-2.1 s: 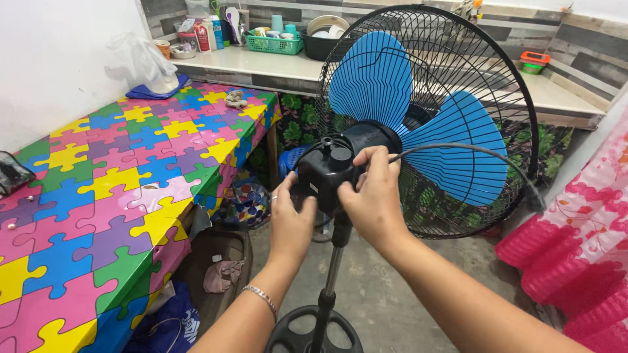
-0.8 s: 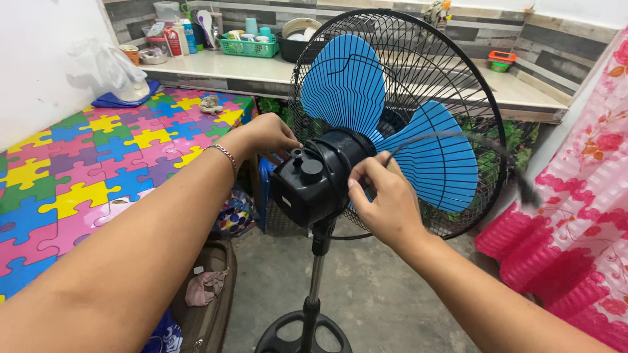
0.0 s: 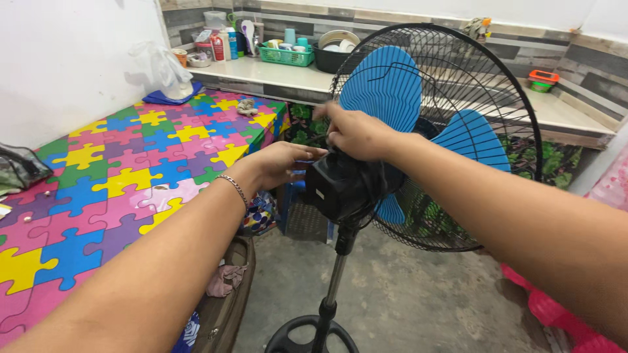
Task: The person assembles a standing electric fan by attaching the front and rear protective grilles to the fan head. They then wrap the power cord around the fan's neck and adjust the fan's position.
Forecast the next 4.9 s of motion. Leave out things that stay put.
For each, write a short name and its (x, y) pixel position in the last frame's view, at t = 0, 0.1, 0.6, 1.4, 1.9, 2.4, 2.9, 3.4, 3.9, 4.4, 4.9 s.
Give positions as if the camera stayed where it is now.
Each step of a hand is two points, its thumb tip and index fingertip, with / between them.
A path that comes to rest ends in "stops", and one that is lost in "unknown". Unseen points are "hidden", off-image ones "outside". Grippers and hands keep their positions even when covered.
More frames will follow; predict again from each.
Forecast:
black standing fan with blue blades: (383, 176) (383, 176) (383, 176) (383, 176) (383, 176) (394, 196) (396, 206) (450, 218) (569, 264) hidden hidden
black power cord: (365, 178) (366, 179) (365, 180) (355, 206) stops
left hand: (313, 154)/(327, 154) (312, 158)/(324, 155) (304, 147)/(306, 151) (242, 172)/(251, 181) (297, 175)/(281, 155) (362, 202)/(350, 172) (359, 219)/(349, 187) (391, 218)/(392, 184) (449, 222)/(471, 184) outside unknown
right hand: (329, 138)/(318, 119) (326, 140)/(318, 137) (317, 135)/(320, 153) (419, 208)/(414, 206) (392, 308)/(382, 319) (358, 277)/(348, 298) (358, 271)/(350, 293) (400, 275)/(386, 297) (479, 318)/(458, 334) outside outside

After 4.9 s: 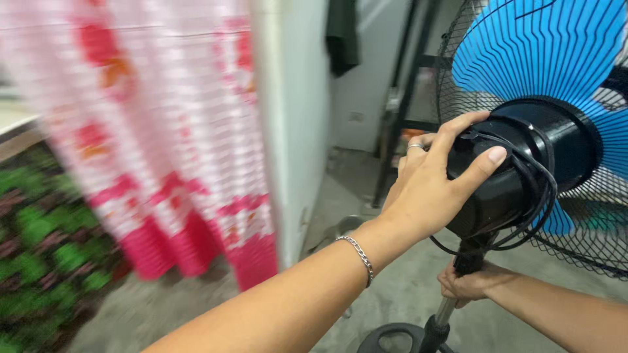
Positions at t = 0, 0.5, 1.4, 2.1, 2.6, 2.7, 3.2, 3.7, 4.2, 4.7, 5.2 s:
black standing fan with blue blades: (540, 157) (474, 145) (504, 124) (487, 106) (471, 92) (469, 94) (484, 91) (473, 97) (473, 108) (477, 111) (478, 110)
left hand: (499, 160)/(478, 114) (400, 122)/(397, 98) (453, 102)/(447, 83) (446, 102)/(442, 89) (439, 104)/(436, 90) (434, 106)/(430, 92) (445, 114)/(423, 83) (450, 113)/(425, 78) (455, 113)/(432, 80) (450, 115)/(425, 80) (420, 85)/(411, 81)
right hand: (460, 260)/(452, 286) (439, 272)/(413, 301) (441, 220)/(422, 250) (430, 168)/(418, 169) (452, 178)/(437, 185) (495, 110)/(474, 123) (551, 20)/(557, 4) (556, 14)/(549, 18) (565, 37)/(548, 53) (571, 41)/(573, 50) (574, 51)/(578, 52)

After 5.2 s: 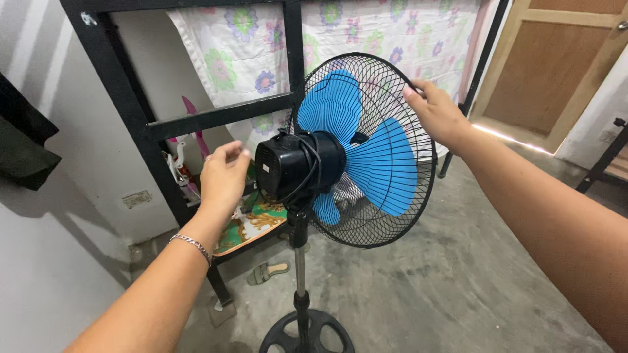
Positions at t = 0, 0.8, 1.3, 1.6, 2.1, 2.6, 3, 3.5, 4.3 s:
black standing fan with blue blades: (329, 167) (339, 157) (336, 148) (330, 145) (330, 145) (340, 133) stops
left hand: (247, 152)/(237, 143) (315, 139)/(289, 119) (316, 158)/(283, 141) (315, 160)/(282, 144) (312, 140)/(280, 125) (277, 117)/(298, 166) (267, 121)/(284, 174) (281, 135)/(285, 182) (327, 120)/(281, 87)
right hand: (405, 92)/(408, 86) (407, 115)/(429, 94) (399, 106)/(419, 67) (392, 102)/(405, 64) (408, 104)/(417, 92) (428, 112)/(402, 172) (429, 120)/(411, 177) (436, 134)/(415, 189) (396, 103)/(391, 103)

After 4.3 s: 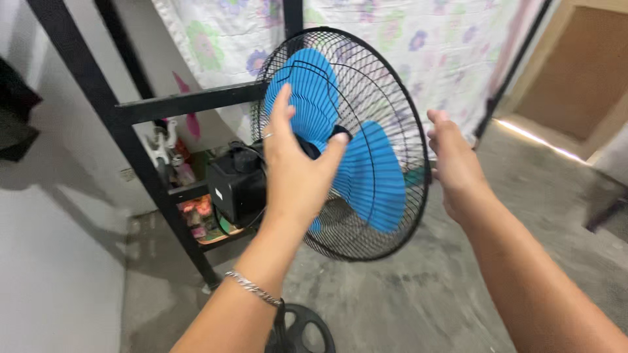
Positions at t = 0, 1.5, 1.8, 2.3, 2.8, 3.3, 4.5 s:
black standing fan with blue blades: (299, 176) (260, 180) (260, 184) (258, 182) (258, 176) (280, 163) (280, 163)
left hand: (341, 140)/(280, 91) (301, 176)/(264, 201) (296, 187)/(249, 208) (282, 186)/(251, 211) (279, 215)/(236, 231) (286, 220)/(245, 277) (358, 144)/(364, 161)
right hand: (440, 118)/(430, 113) (244, 63)/(212, 39) (245, 52)/(209, 25) (230, 51)/(182, 25) (240, 47)/(186, 5) (286, 40)/(255, 46) (326, 86)/(331, 116)

